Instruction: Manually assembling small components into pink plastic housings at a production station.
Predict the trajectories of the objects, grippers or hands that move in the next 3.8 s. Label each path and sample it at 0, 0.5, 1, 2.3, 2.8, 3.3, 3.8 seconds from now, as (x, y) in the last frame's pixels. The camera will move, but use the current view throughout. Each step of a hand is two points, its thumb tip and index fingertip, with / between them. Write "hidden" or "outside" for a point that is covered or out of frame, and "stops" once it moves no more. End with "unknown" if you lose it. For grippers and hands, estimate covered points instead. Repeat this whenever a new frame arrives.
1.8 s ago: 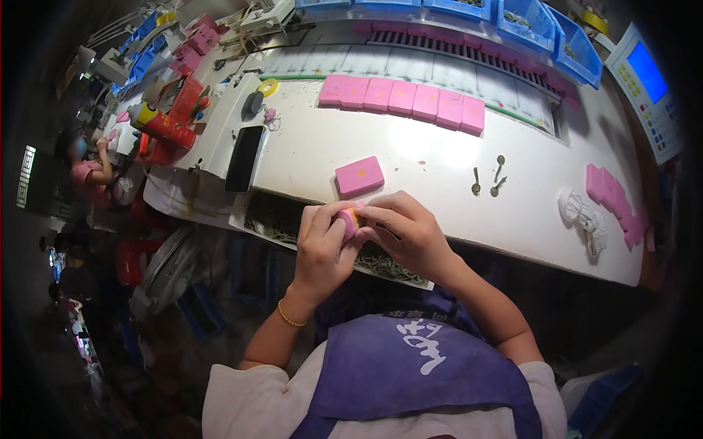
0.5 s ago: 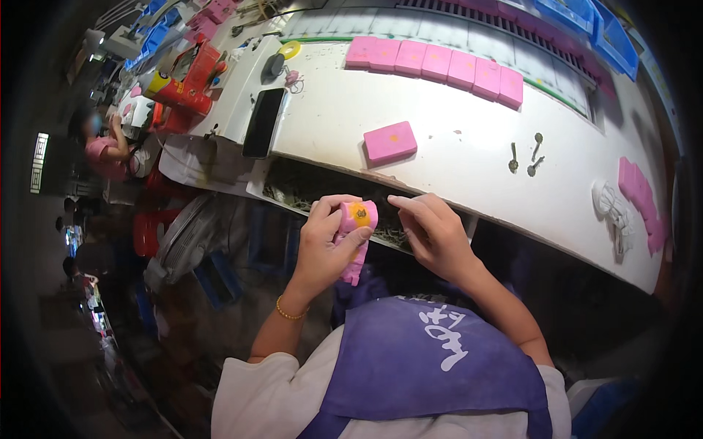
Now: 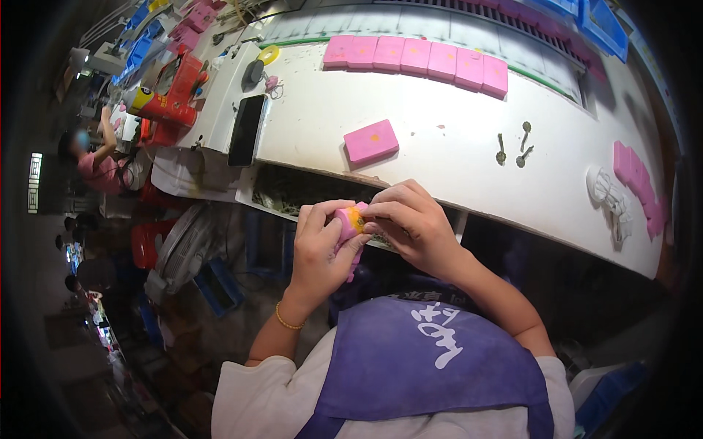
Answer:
pink silicone mold: (350, 228) (353, 232) (351, 224) (350, 227) (359, 248) (375, 254) (387, 242)
left hand: (362, 236)/(352, 219) (362, 235)/(353, 216) (362, 235)/(356, 222) (360, 233)/(353, 214) (334, 198)/(372, 210) (367, 215)/(376, 217) (379, 233)/(379, 203)
right hand: (371, 230)/(371, 213) (392, 220)/(387, 204) (371, 232)/(366, 205) (379, 238)/(371, 221) (369, 263)/(371, 267) (389, 217)/(384, 221) (394, 219)/(398, 214)

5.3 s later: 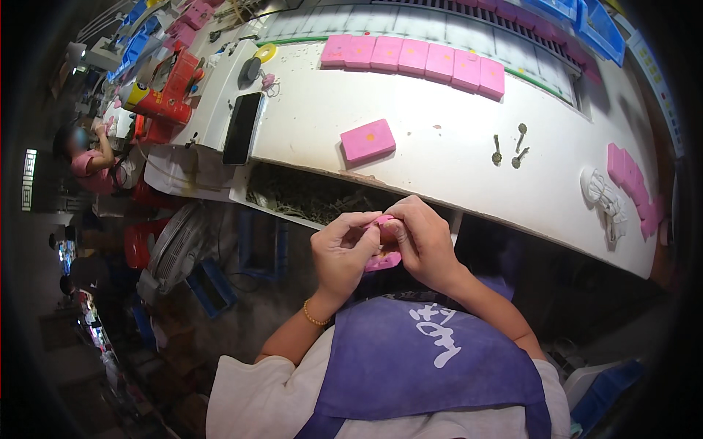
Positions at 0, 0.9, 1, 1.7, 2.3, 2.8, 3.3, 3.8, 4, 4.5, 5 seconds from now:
pink silicone mold: (383, 244) (377, 238) (377, 238) (343, 245) (260, 143) (272, 162) (301, 232) (313, 253) (322, 258) (330, 262) (352, 266)
left hand: (373, 226)/(379, 216) (372, 224)/(372, 210) (366, 215)/(367, 209) (318, 200)/(352, 207) (287, 138)/(272, 144) (281, 147)/(269, 154) (276, 177)/(314, 198) (296, 193)/(327, 221) (302, 196)/(332, 224) (309, 205)/(342, 232) (327, 219)/(356, 236)
right hand: (389, 224)/(390, 217) (386, 218)/(383, 216) (386, 218)/(383, 218) (369, 253)/(369, 199) (383, 252)/(370, 244) (392, 241)/(374, 228) (383, 224)/(371, 192) (372, 223)/(379, 174) (347, 256)/(345, 206) (354, 230)/(353, 206) (363, 204)/(358, 205)

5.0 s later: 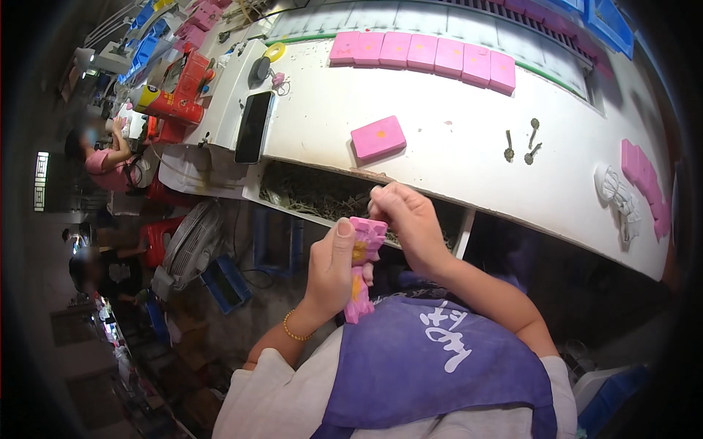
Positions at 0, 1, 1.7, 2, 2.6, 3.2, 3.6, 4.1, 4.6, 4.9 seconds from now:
pink silicone mold: (361, 263) (356, 264) (356, 263) (360, 259) (357, 254) (315, 209) (293, 184) (347, 217) (347, 209) (360, 208)
left hand: (337, 217)/(366, 233) (337, 208)/(371, 236) (343, 210)/(364, 237) (351, 211)/(366, 238) (337, 197)/(363, 223) (311, 130)/(297, 140) (270, 138)/(291, 152) (312, 178)/(338, 184) (308, 183)/(340, 186) (327, 199)/(349, 177)
right hand: (374, 201)/(369, 202) (368, 213)/(362, 209) (357, 280)/(400, 271) (357, 283)/(396, 275) (389, 233)/(389, 224) (396, 237)/(392, 230) (390, 221)/(387, 210) (354, 195)/(345, 184) (401, 199)/(396, 195) (378, 238)/(378, 216)

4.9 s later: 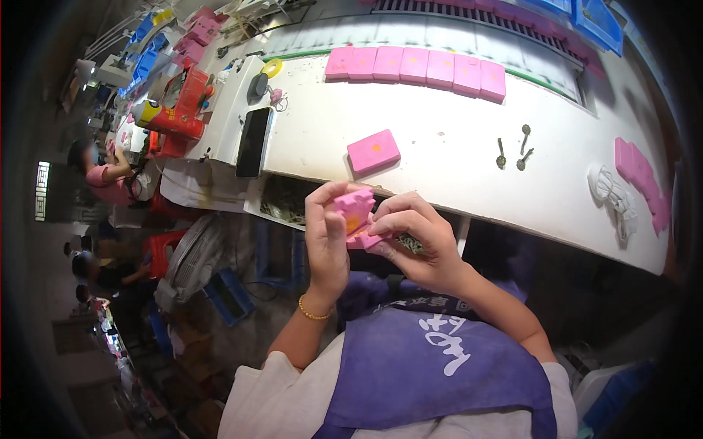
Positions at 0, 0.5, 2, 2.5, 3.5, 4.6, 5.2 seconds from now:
pink silicone mold: (357, 219) (373, 229) (382, 236) (382, 235) (374, 228) (377, 239) (382, 243)
left hand: (325, 212)/(346, 190) (355, 206)/(385, 198) (396, 222)/(397, 209) (397, 220)/(397, 213) (386, 209)/(390, 207) (394, 225)/(392, 219) (403, 231)/(398, 228)
right hand: (375, 248)/(374, 227) (407, 207)/(417, 187) (407, 213)/(419, 170) (407, 213)/(415, 172) (408, 211)/(416, 178) (409, 220)/(396, 182) (408, 232)/(390, 190)

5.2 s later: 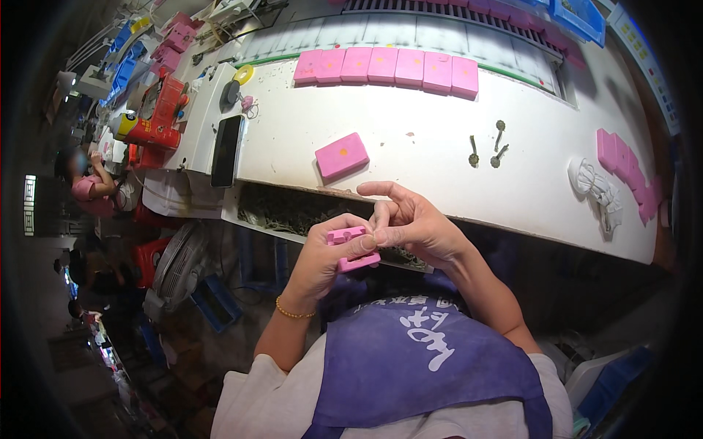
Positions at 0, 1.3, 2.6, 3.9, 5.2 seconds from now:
pink silicone mold: (353, 248) (358, 254) (380, 219) (377, 190) (404, 213)
white cloth pouch: (595, 192) (595, 192) (595, 192) (402, 213) (563, 172)
left hand: (372, 235)/(369, 232) (374, 237)/(377, 239) (333, 188)/(390, 183) (351, 155)/(397, 170) (382, 173)/(418, 198)
right hand: (377, 236)/(360, 193) (377, 237)/(367, 186) (393, 223)/(391, 222) (429, 243)/(398, 220) (529, 192)/(531, 139)

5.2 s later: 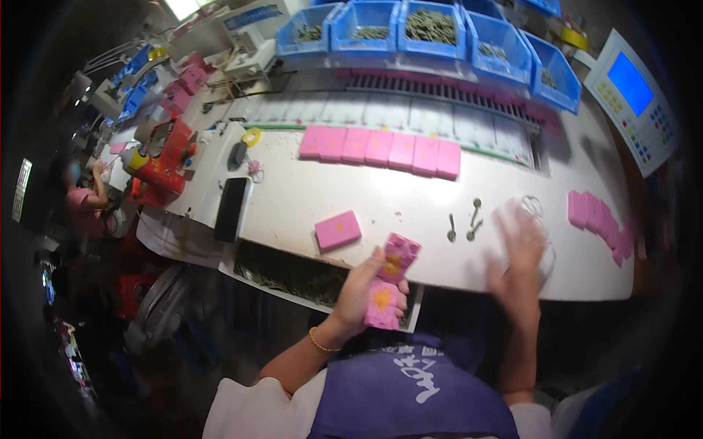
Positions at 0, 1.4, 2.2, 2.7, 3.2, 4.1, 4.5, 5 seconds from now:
pink silicone mold: (390, 281) (377, 254) (311, 206) (304, 202) stops
white cloth pouch: (534, 236) (548, 232) (548, 232) (548, 232) (548, 232) (548, 232) (548, 232) hidden
white drawer of small parts: (324, 285) (324, 285) (324, 285) hidden hidden (307, 278) (285, 273) hidden
left hand: (373, 247)/(403, 268) (390, 253)/(387, 238) (329, 221)/(313, 198) (323, 219)/(308, 195) (322, 218)/(305, 193) (306, 282)/(283, 258) (299, 176)/(302, 165) (341, 113)/(340, 103)
right hand: (500, 259)/(502, 215) (395, 252)/(390, 231) (315, 88)/(315, 85) (313, 83)/(317, 82) (315, 87)/(322, 86) (375, 298)/(372, 290) (368, 174)/(358, 159) (304, 81)/(310, 75)

